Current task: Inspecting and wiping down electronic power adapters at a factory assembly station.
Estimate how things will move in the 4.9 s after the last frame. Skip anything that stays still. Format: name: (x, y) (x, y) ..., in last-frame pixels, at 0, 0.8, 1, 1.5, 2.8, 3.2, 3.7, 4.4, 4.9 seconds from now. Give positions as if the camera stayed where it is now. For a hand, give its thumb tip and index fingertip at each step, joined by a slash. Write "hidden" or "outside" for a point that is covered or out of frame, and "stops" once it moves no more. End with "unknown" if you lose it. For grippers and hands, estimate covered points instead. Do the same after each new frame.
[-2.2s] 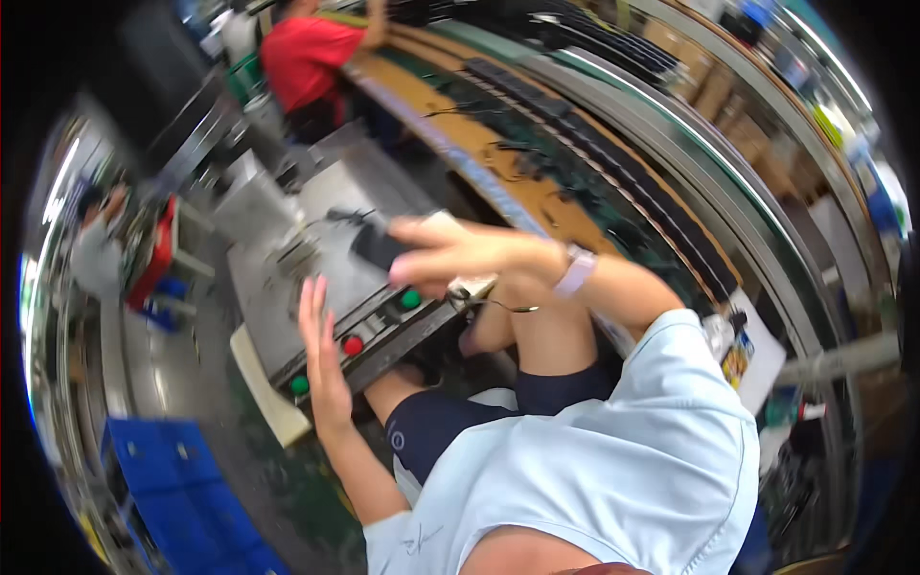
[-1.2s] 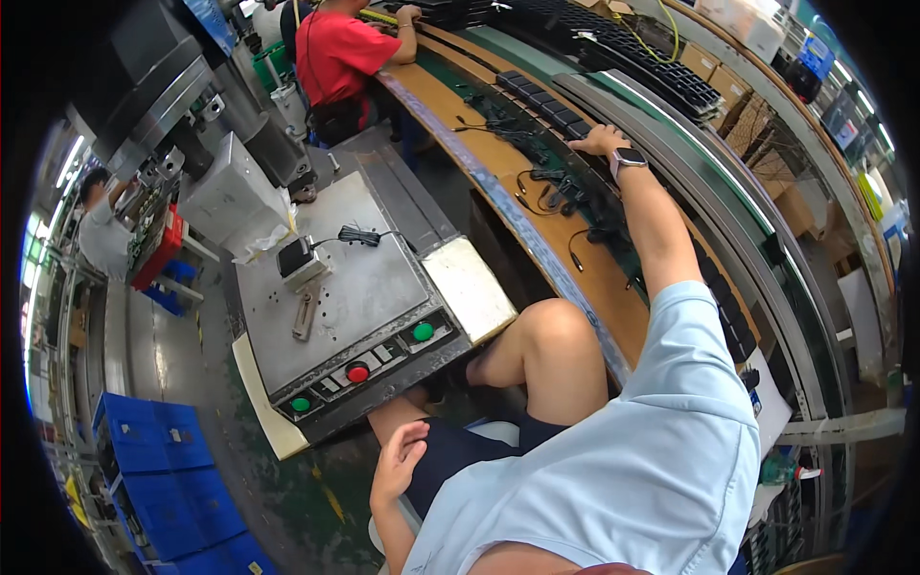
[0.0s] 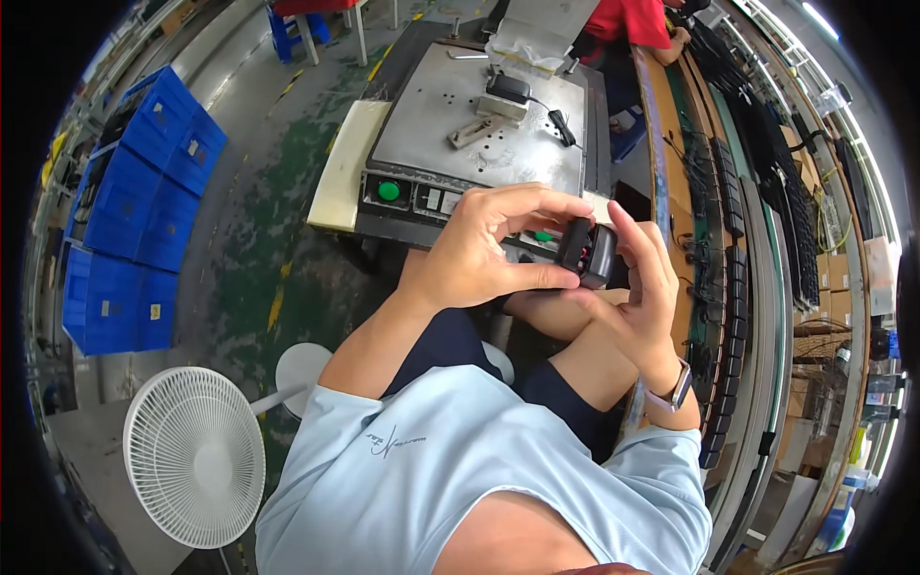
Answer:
black power adapter with cord: (507, 89) (507, 89) (507, 89) (507, 89) (507, 87) (415, 186) (393, 192) (772, 401) (769, 433)
black power adapter with cord: (588, 252) (543, 238) (534, 257) (525, 281) (636, 113) (510, 88) stops
black power adapter with cord: hidden hidden hidden hidden hidden hidden hidden (693, 461) (704, 445)
left hand: (566, 290)/(589, 214) (534, 268)/(534, 212) (526, 275)/(531, 231) (510, 304)/(524, 264) (496, 97)/(489, 51) (393, 182)/(411, 154) (408, 198)/(395, 172) (489, 284)/(497, 278) (511, 314)/(523, 304)
right hand: (556, 305)/(595, 217) (543, 267)/(561, 215) (553, 282)/(554, 236) (545, 305)/(551, 269) (638, 124)/(636, 114) (513, 109)/(507, 79) (516, 236)/(510, 172) (773, 396)/(776, 405) (695, 448)/(713, 444)

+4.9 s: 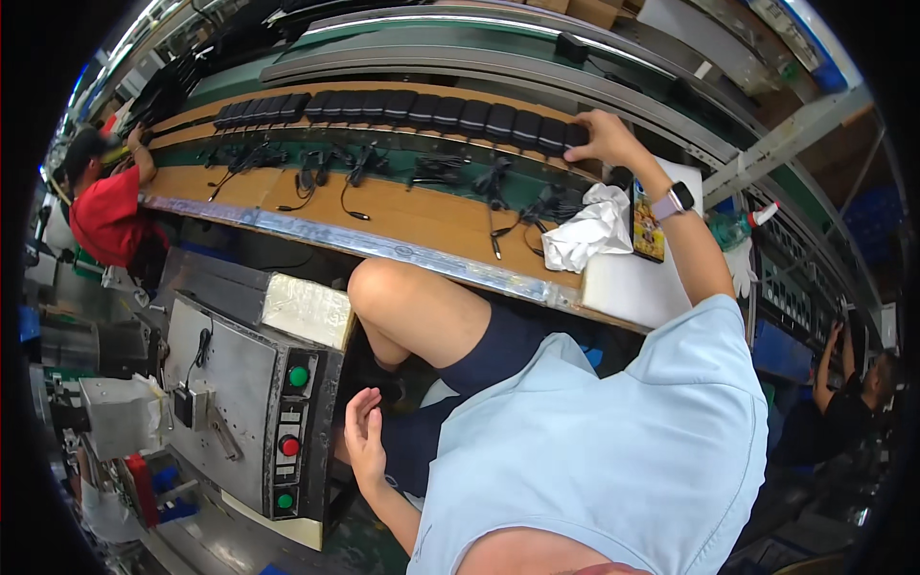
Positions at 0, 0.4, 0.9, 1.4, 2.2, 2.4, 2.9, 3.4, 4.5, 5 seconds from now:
black power adapter with cord: (184, 405) (184, 405) (184, 405) (184, 405) (184, 405) (186, 397) (227, 497) (292, 508) (584, 54) hidden
black power adapter with cord: (575, 135) (617, 167) (679, 75) (332, 380) (202, 308) (168, 284) (184, 383) (185, 406) stops
black power adapter with cord: (552, 135) (552, 135) (552, 135) hidden hidden hidden hidden hidden (558, 130) outside
left hand: (378, 411)/(371, 392) (392, 421)/(385, 403) (386, 418)/(379, 400) (361, 430)/(271, 400) (194, 411)/(167, 423) (201, 394)/(165, 396) (230, 506)/(195, 475) (299, 492)/(280, 501) (328, 452)/(322, 432) (196, 402)/(177, 404)
right hand: (573, 158)/(574, 129) (609, 185)/(622, 166) (650, 107)/(665, 60) (337, 404)/(293, 363) (205, 298)/(198, 299) (177, 285)/(176, 281) (194, 370)/(172, 368) (313, 368)/(243, 388) (550, 148)/(559, 114) outside

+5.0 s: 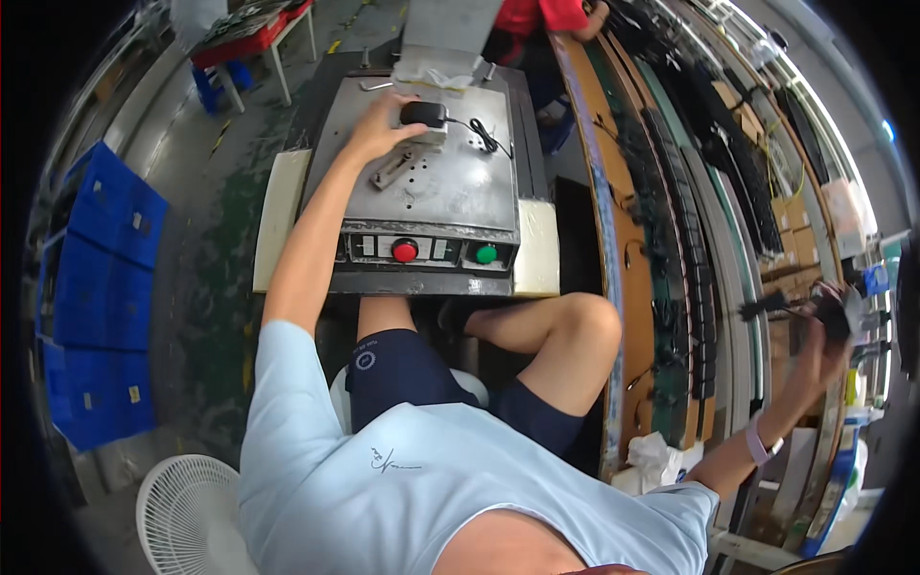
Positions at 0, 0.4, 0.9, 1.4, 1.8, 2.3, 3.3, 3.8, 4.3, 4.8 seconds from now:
black power adapter with cord: (423, 115) (407, 149) (320, 256) (598, 201) (751, 382) hidden hidden hidden hidden hidden
black power adapter with cord: (834, 312) (519, 113) (428, 116) (428, 116) (428, 116) (428, 116) (323, 265) (496, 228) (750, 365) hidden
black power adapter with cord: (708, 385) (708, 385) (708, 385) (708, 385) (708, 385) (782, 370) (424, 115) stops
black power adapter with cord: (710, 368) (710, 368) (710, 368) (710, 368) (710, 368) (710, 368) (710, 368) (710, 368) (710, 368) (735, 379)
left hand: (416, 126)/(408, 101) (399, 165)/(397, 113) (338, 262)/(318, 240) (461, 262)/(444, 184) (432, 339)/(442, 306) (390, 159)/(385, 142) (345, 265)/(325, 245) (433, 227)/(442, 190) (451, 290)/(464, 288) (403, 302)/(412, 300)
right hand: (809, 317)/(838, 294) (517, 134)/(521, 101) (472, 224)/(444, 153) (583, 233)/(601, 219) (747, 370)/(761, 370) (760, 369)/(789, 352) (455, 180)/(432, 132) (507, 262)/(501, 234) (740, 361)/(755, 366) (711, 376)/(737, 374)

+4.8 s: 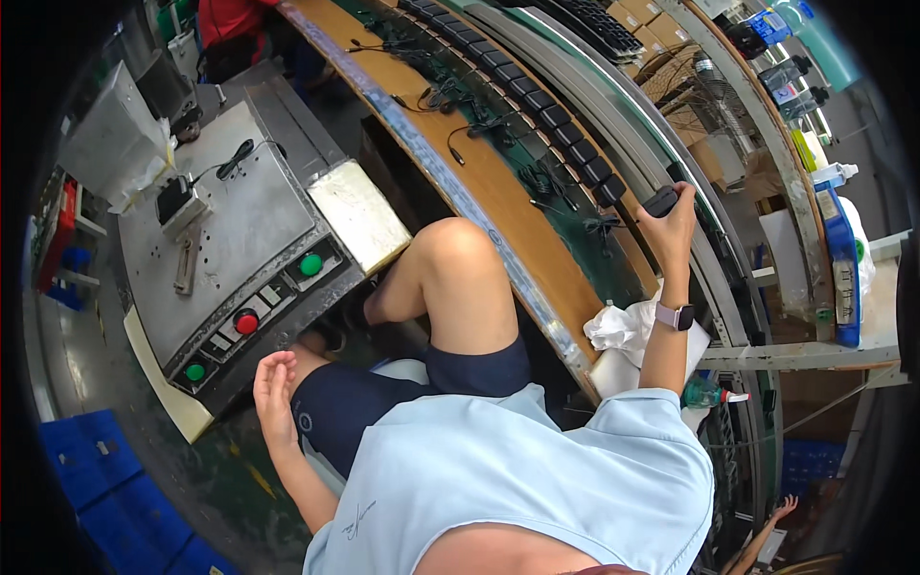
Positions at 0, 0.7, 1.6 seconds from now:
black power adapter with cord: (660, 203) (692, 163) (303, 298)
left hand: (281, 364)/(289, 353) (300, 358)/(306, 348) (323, 302)/(284, 260)
right hand: (633, 210)/(662, 192) (648, 170)/(688, 133) (330, 308)/(306, 229)

